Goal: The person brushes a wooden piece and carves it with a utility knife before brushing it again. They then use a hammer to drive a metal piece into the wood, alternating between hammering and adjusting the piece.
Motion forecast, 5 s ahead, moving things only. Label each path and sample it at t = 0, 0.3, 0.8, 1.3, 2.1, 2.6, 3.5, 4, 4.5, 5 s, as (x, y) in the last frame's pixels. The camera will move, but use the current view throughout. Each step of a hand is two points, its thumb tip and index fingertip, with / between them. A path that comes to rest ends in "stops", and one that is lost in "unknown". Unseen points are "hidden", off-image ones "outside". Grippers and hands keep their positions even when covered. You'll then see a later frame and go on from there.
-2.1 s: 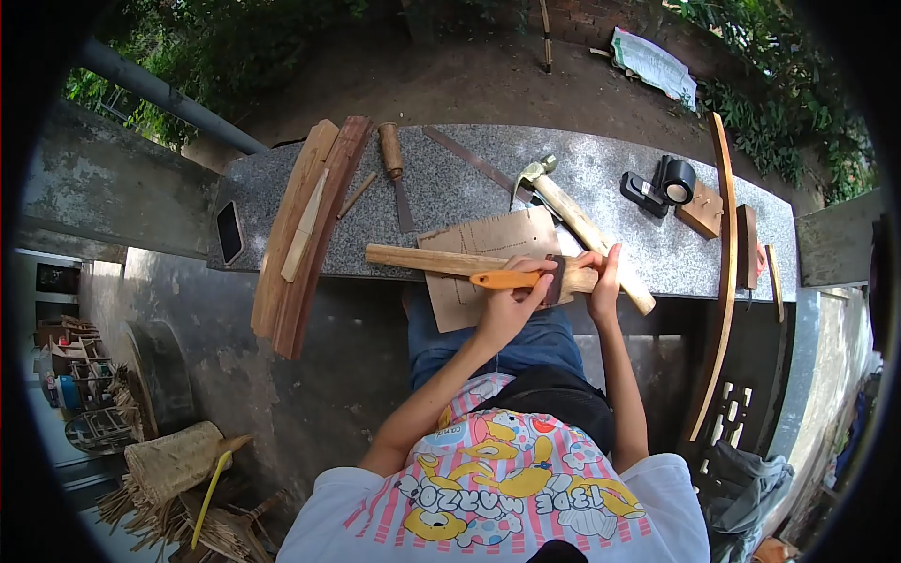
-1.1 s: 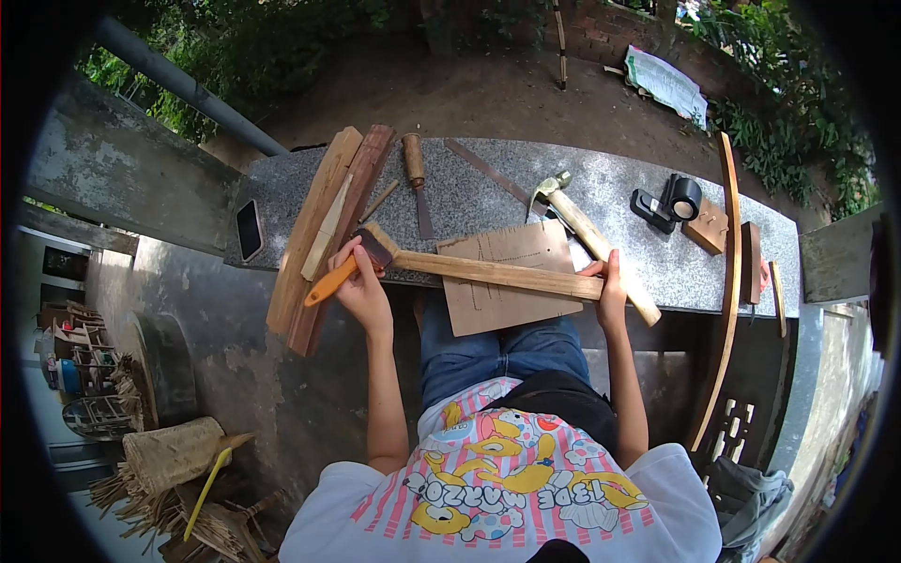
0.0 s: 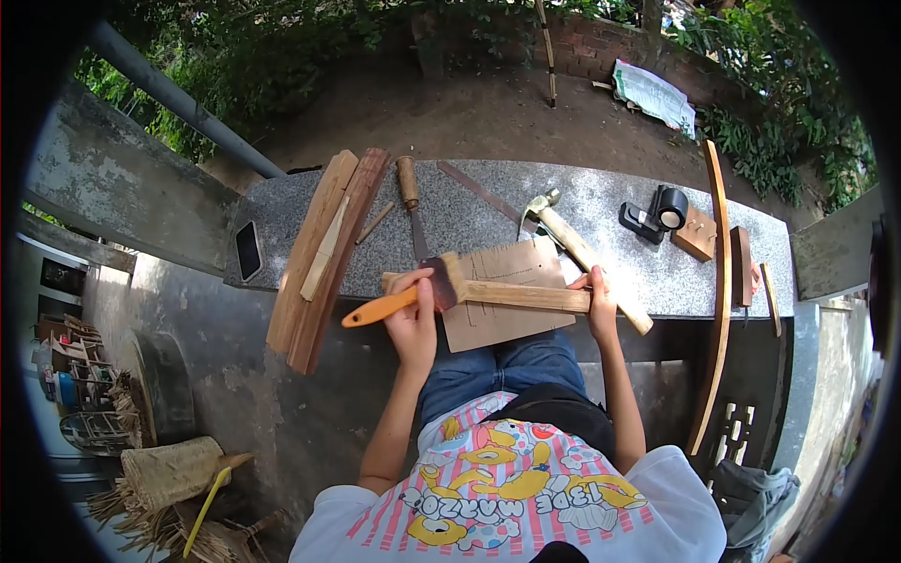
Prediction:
orange-handled paintbrush: (412, 296) (537, 298) (343, 319) (384, 321) (392, 332) (392, 334) (404, 326) (405, 326) (404, 327) (393, 318)
light wooden stick: (490, 293) (482, 292) (484, 294) (477, 289) (482, 301) (472, 305) (447, 306) (446, 306) (438, 309) (429, 307)
claw hammer: (581, 253) (581, 253) (581, 253) (581, 253) (588, 254) (575, 216) (456, 266) (423, 261) (409, 265) (464, 243)
left hand: (428, 285)/(430, 276) (552, 296)/(556, 288) (330, 303)/(351, 308) (368, 291)/(389, 300) (385, 308)/(399, 318) (383, 307)/(400, 313) (410, 300)/(426, 313) (411, 301)/(427, 319) (410, 303)/(426, 321) (404, 289)/(415, 307)
right hand: (596, 268)/(572, 290) (598, 270)/(577, 290) (576, 281)/(571, 293) (580, 303)/(567, 281) (636, 324)/(637, 288) (564, 209)/(577, 204) (415, 275)/(424, 269) (394, 282)/(409, 280) (381, 279)/(398, 282) (411, 220)/(434, 245)

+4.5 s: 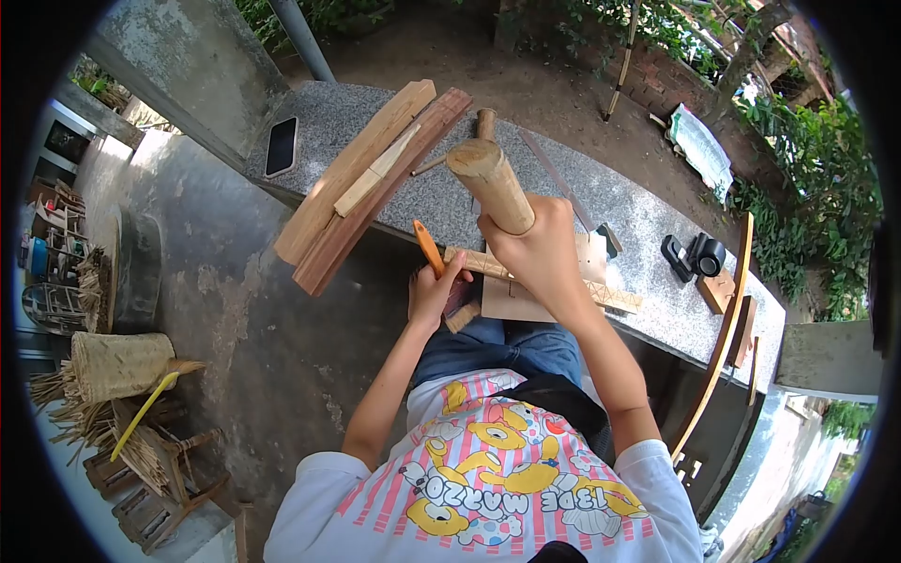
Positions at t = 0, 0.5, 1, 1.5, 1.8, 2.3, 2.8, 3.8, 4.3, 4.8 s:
orange-handled paintbrush: (445, 276) (438, 263) (438, 265) (433, 187) (467, 189) (455, 193) stops
light wooden stick: (507, 269) (502, 263) (514, 264) (536, 271) (536, 271) (536, 278) (531, 275) (526, 275) (510, 268) (539, 282)
claw hammer: (512, 214) (572, 214) (581, 204) (587, 217) (587, 210) (575, 212) (576, 204) (571, 202) (592, 219) (595, 238)
left hand: (458, 254)/(464, 277) (459, 237)/(461, 259) (457, 245)/(458, 269) (447, 187)/(432, 191) (490, 189)/(475, 172) (497, 229)/(474, 252) (491, 233)/(480, 256) stops
right hand: (487, 216)/(500, 226) (538, 170)/(553, 203) (557, 156)/(565, 179) (562, 188)/(567, 209) (563, 185)/(568, 211) (546, 186)/(555, 212) (546, 174)/(557, 200) (542, 158)/(556, 181) (567, 173)/(573, 202) (547, 241)/(560, 241)

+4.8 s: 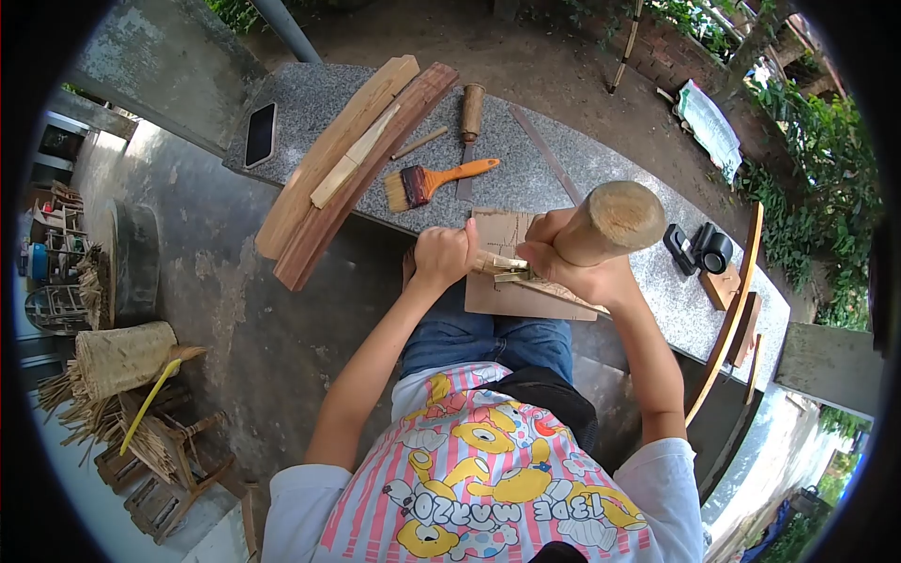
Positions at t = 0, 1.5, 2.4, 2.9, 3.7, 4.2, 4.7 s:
light wooden stick: (524, 279) (513, 251) (530, 241) (525, 238) (545, 240) (542, 238) (551, 248)
claw hammer: (581, 245) (588, 195) (623, 219) (631, 215) (653, 324) (668, 354) (698, 345)
small metal nail: hidden hidden (549, 241) (552, 233) (548, 331) hidden hidden
left hand: (473, 224)/(463, 247) (472, 213)/(469, 228) (462, 215)/(461, 233) (467, 207)/(462, 226) (536, 344)/(535, 342) (496, 264)/(489, 263) (512, 301)/(514, 308)
right hand: (522, 249)/(538, 249) (568, 140)/(582, 168) (657, 149)/(665, 166) (674, 155)/(677, 172) (717, 273)/(715, 305) (644, 341)/(650, 357) (772, 392)/(733, 386)

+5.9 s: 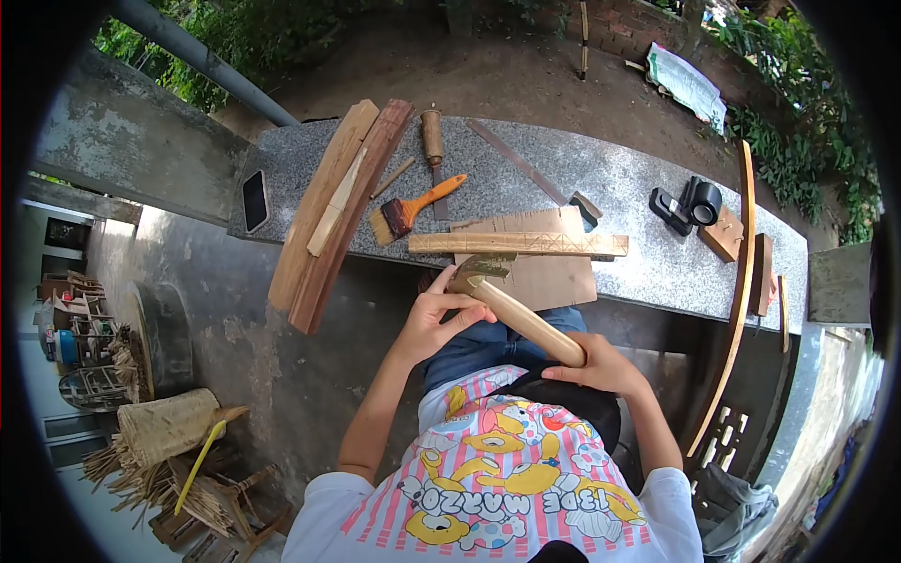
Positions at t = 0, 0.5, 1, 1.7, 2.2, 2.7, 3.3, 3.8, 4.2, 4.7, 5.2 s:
claw hammer: (521, 318) (643, 284) (657, 274) (646, 263) stops
left hand: (482, 317)/(486, 320) (478, 268)/(472, 264) (478, 286)/(474, 277) (446, 226)/(443, 238) (450, 224)/(439, 231) (467, 257)/(479, 249) (458, 257)/(469, 248) (474, 253)/(474, 242) stops
right hand: (546, 379)/(551, 350) (643, 329)/(644, 340) (657, 298)/(669, 301) (644, 282)/(664, 281) stops

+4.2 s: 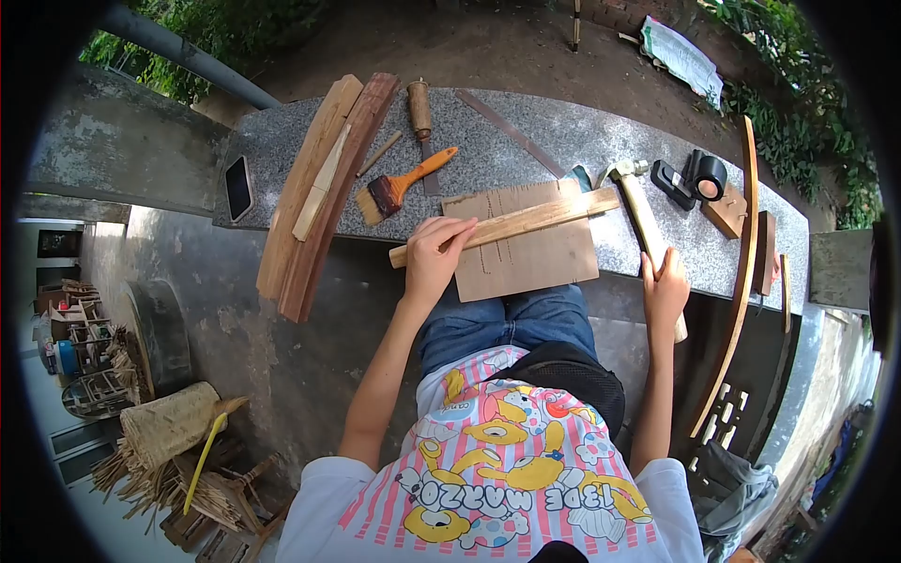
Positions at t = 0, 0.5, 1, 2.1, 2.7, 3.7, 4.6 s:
light wooden stick: (508, 224) (508, 224) (508, 224) (491, 230) stops
claw hammer: (649, 236) (648, 236) (648, 236) (571, 268) (550, 271) stops
left hand: (470, 232)/(471, 221) (470, 232)/(470, 222) (470, 232)/(472, 224) (471, 236)/(459, 208) (475, 240)/(457, 205) (466, 254)/(448, 226) (465, 252)/(451, 228)
right hand: (648, 255)/(668, 251) (648, 255)/(667, 252) (648, 254)/(667, 251) (591, 310)/(593, 314) (568, 309)/(576, 312) (574, 311)/(578, 317) (570, 317)/(577, 309)

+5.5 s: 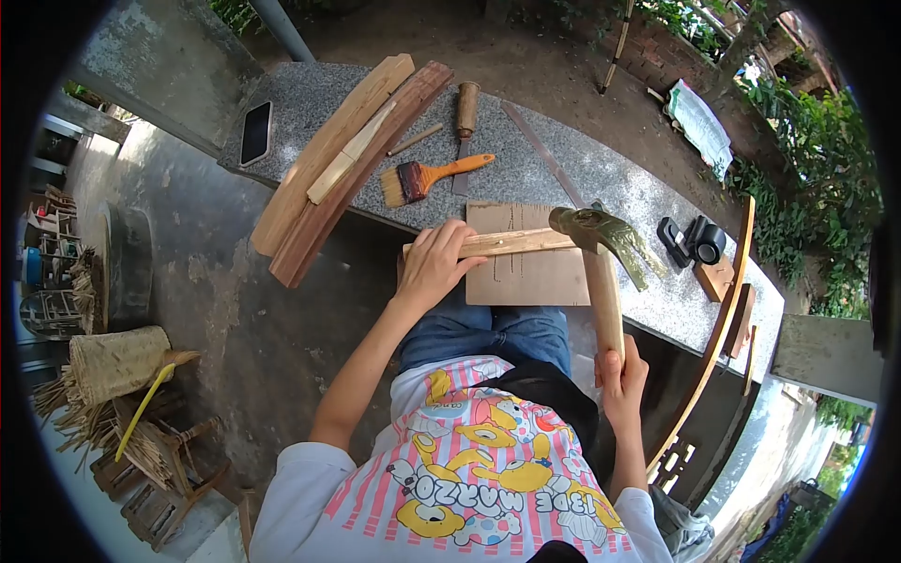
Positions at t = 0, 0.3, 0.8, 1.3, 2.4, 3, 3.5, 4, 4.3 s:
light wooden stick: (515, 242) (534, 320) (545, 308) (554, 271) (549, 256) stops
claw hammer: (605, 300) (669, 312) (684, 325) (672, 325) (587, 307) (607, 308) (615, 313) stops
thin brown board with scored lines: (529, 256) (529, 256) (537, 244) (552, 210) (551, 189) stops
metal try square: (548, 158) (548, 158) (548, 158) (570, 138) (579, 127) stops
small metal nail: (500, 242) (514, 321) (524, 305) (537, 266) hidden (540, 251) stops
left hand: (483, 262)/(472, 233) (496, 339)/(485, 309) (507, 324)/(501, 297) (523, 281)/(517, 253) (513, 260)/(511, 234) stops
right hand: (603, 349)/(600, 345) (665, 360)/(638, 361) (676, 370)/(651, 367) (667, 368)/(640, 369) (597, 345)/(596, 344) (609, 345)/(605, 347) (613, 349)/(612, 344) (601, 352)/(603, 346) (611, 351)/(613, 344)

